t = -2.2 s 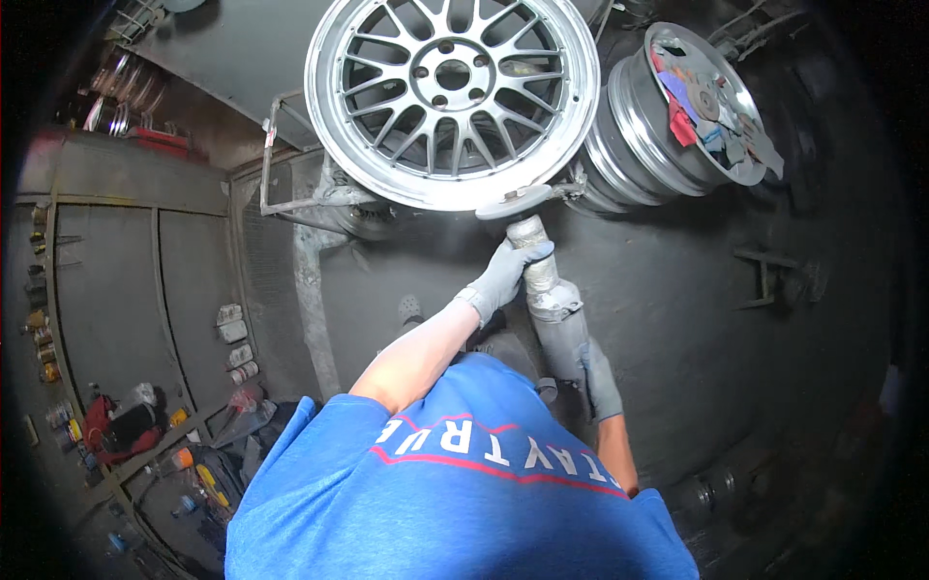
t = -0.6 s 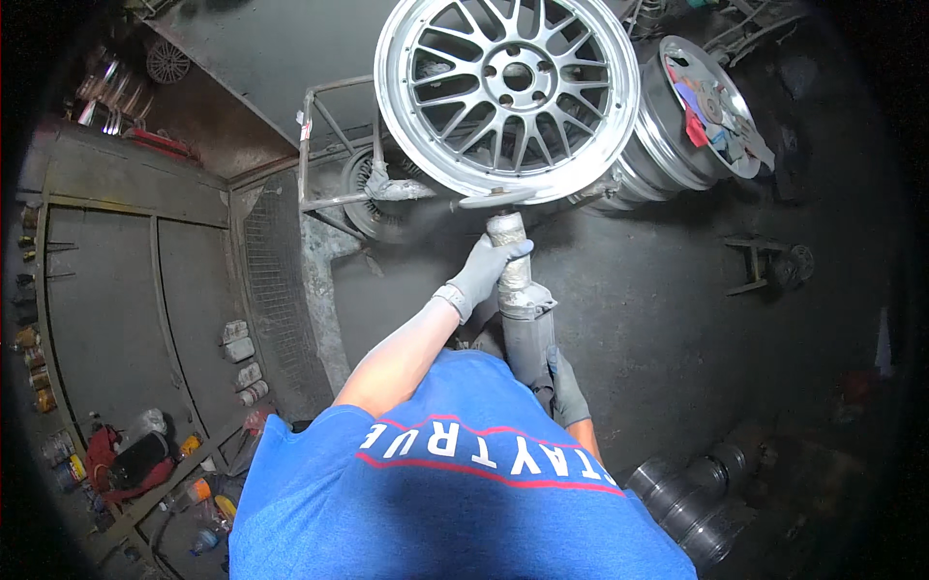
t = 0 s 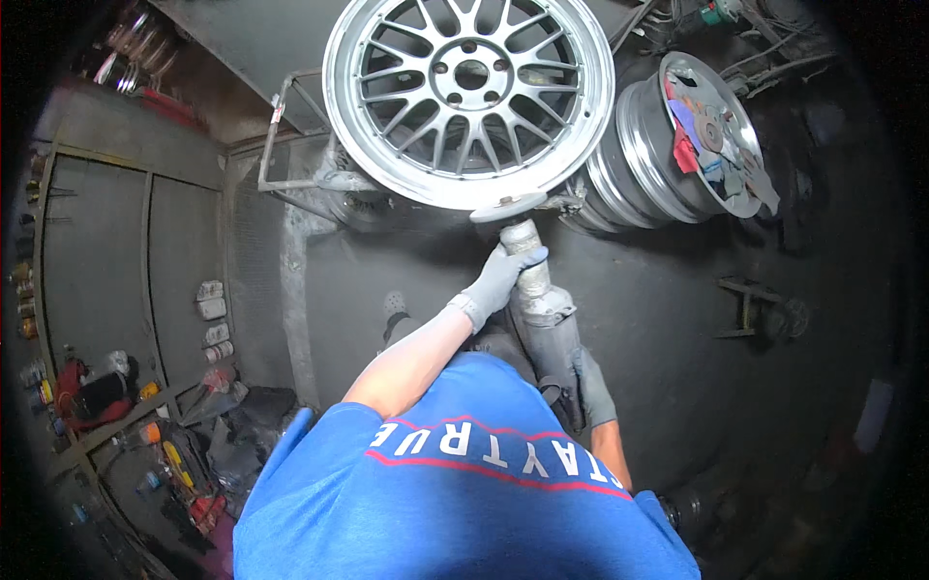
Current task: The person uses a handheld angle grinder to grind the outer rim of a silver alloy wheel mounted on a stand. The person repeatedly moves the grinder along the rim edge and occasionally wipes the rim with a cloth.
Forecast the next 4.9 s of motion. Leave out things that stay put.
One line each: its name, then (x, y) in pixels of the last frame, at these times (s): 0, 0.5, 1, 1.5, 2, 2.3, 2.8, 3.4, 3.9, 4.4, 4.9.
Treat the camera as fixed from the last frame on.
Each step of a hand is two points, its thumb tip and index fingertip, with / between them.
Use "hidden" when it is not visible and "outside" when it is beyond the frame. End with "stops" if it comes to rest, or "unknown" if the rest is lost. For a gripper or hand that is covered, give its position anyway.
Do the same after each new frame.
grey handheld grinder: (543, 303) (576, 286) (487, 276) (589, 283) (572, 286) (541, 280) (632, 256) (581, 263) (591, 283) (485, 293) (410, 243)
left hand: (543, 251)/(535, 239) (555, 234)/(553, 230) (466, 217)/(458, 210) (579, 227)/(570, 218) (556, 231)/(548, 225) (517, 227)/(506, 223) (613, 207)/(609, 204) (545, 216)/(539, 213) (581, 225)/(572, 219) (478, 234)/(473, 227) (392, 181)/(398, 177)
right hand: (577, 350)/(565, 346) (620, 328)/(611, 325) (539, 315)/(528, 317) (628, 328)/(616, 325) (616, 326)/(605, 323) (594, 314)/(584, 312) (678, 293)/(665, 291) (638, 286)/(626, 286) (635, 322)/(618, 324) (530, 342)/(518, 346) (449, 303)/(458, 292)

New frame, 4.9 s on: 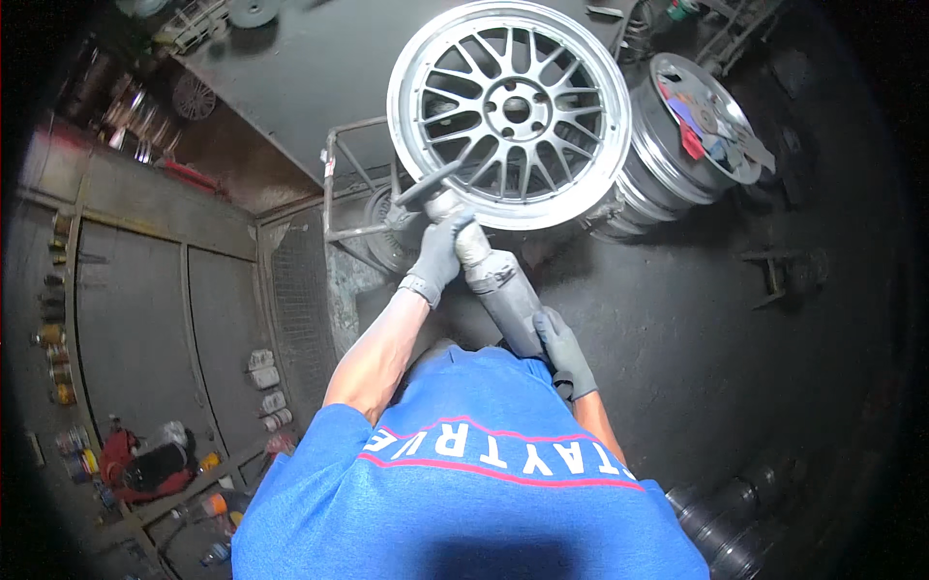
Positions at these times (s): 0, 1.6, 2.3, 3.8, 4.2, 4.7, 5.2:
grey handheld grinder: (491, 270) (468, 337) (594, 305) (579, 316) (654, 272) (611, 289) (590, 286)
left hand: (466, 215)/(469, 212) (412, 310)/(413, 306) (578, 249)/(573, 248) (578, 260)/(566, 255) (636, 225)/(629, 221) (585, 242)/(579, 241) (564, 232)/(549, 230)
right hand: (538, 317)/(537, 309) (560, 238)/(565, 245) (629, 346)/(618, 337) (617, 356)/(598, 358) (693, 305)/(684, 301) (657, 317)/(648, 318) (643, 308)/(627, 315)

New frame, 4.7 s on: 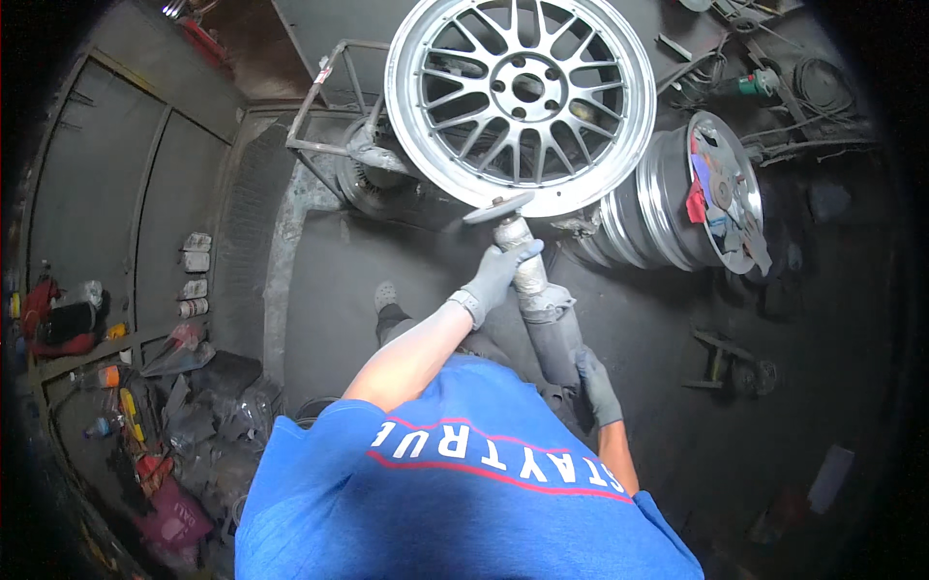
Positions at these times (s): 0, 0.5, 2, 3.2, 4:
grey handheld grinder: (543, 302) (522, 289) (512, 302) (427, 247) (406, 277)
left hand: (535, 243)/(530, 240) (516, 225)/(503, 216) (515, 243)/(501, 233) (429, 178)/(430, 172) (345, 241)/(349, 238)
right hand: (580, 349)/(571, 346) (568, 334)/(551, 334) (548, 350)/(531, 347) (453, 310)/(459, 300) (644, 119)/(655, 130)

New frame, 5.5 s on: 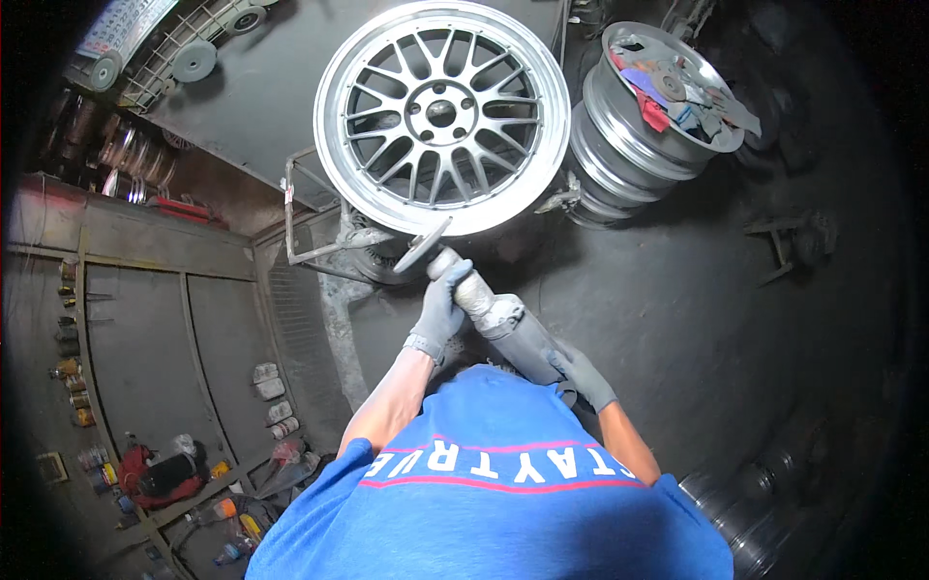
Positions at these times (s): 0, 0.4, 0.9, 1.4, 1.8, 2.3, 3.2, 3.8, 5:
grey handheld grinder: (499, 316) (579, 286) (574, 301) (499, 324) (518, 319) (607, 277) (516, 285) (586, 285) (567, 306)
left hand: (463, 265)/(465, 263) (554, 232)/(551, 230) (556, 243)/(549, 239) (488, 263)/(481, 257) (500, 259)/(492, 254) (578, 225)/(572, 221) (477, 235)/(469, 232) (557, 230)/(548, 228) (554, 247)/(547, 242)
right hand: (546, 354)/(545, 342) (623, 325)/(615, 321) (616, 341)/(608, 337) (541, 367)/(525, 369) (565, 355)/(550, 360) (654, 310)/(643, 310) (577, 305)/(569, 311) (642, 312)/(626, 323) (610, 345)/(594, 351)

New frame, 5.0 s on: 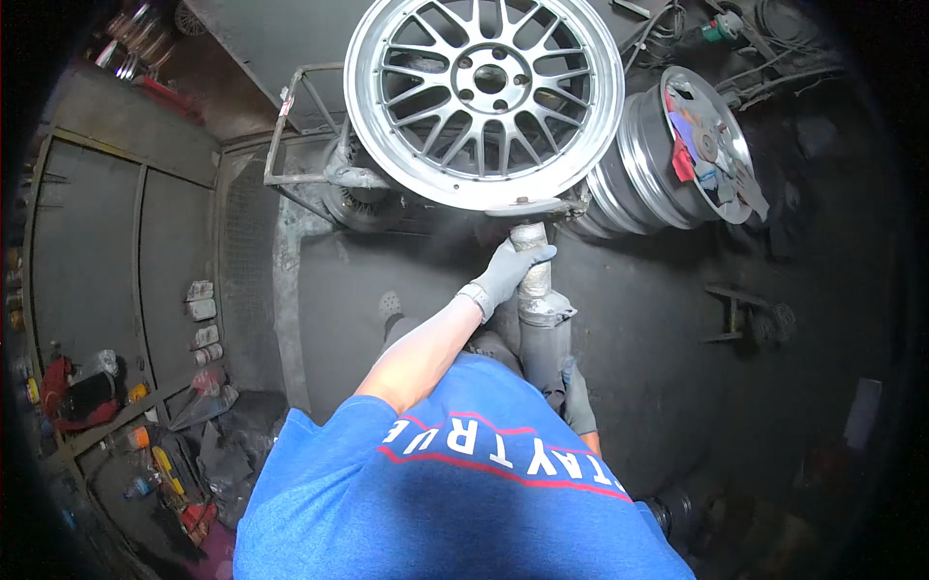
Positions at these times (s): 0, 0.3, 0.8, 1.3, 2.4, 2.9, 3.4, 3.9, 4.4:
grey handheld grinder: (541, 310) (487, 314) (429, 265) (424, 281) (397, 308) (459, 304) (546, 303) (508, 315) (458, 298)
left hand: (551, 250)/(543, 242) (507, 254)/(500, 245) (418, 196)/(417, 194) (372, 244)/(373, 236) (354, 270)/(354, 259) (449, 243)/(447, 242) (550, 241)/(544, 240) (522, 253)/(515, 250) (470, 233)/(460, 227)
right hand: (570, 358)/(550, 358) (515, 363)/(497, 364) (468, 320)/(473, 310) (552, 218)/(554, 213) (489, 268)/(492, 271) (489, 358)/(492, 339) (570, 356)/(562, 346) (529, 371)/(520, 365) (488, 350)/(465, 350)

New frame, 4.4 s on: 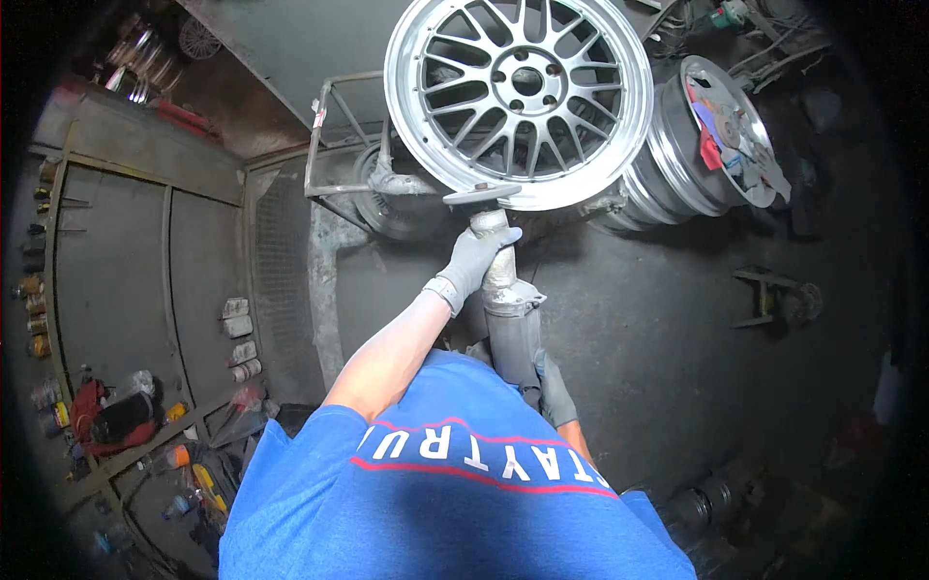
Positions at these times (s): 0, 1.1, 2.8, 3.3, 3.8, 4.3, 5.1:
grey handheld grinder: (509, 299) (596, 294) (511, 268) (590, 301) (537, 314) (474, 268) (482, 308)
left hand: (518, 234)/(507, 229) (583, 234)/(574, 233) (493, 202)/(486, 200) (590, 242)/(581, 239) (549, 252)/(541, 248) (462, 199)/(462, 194) (423, 283)/(420, 277)
right hand: (542, 348)/(517, 350) (637, 336)/(624, 334) (562, 313)/(550, 312) (619, 349)/(607, 345) (560, 372)/(548, 368) (509, 324)/(507, 315) (637, 69)/(656, 73)

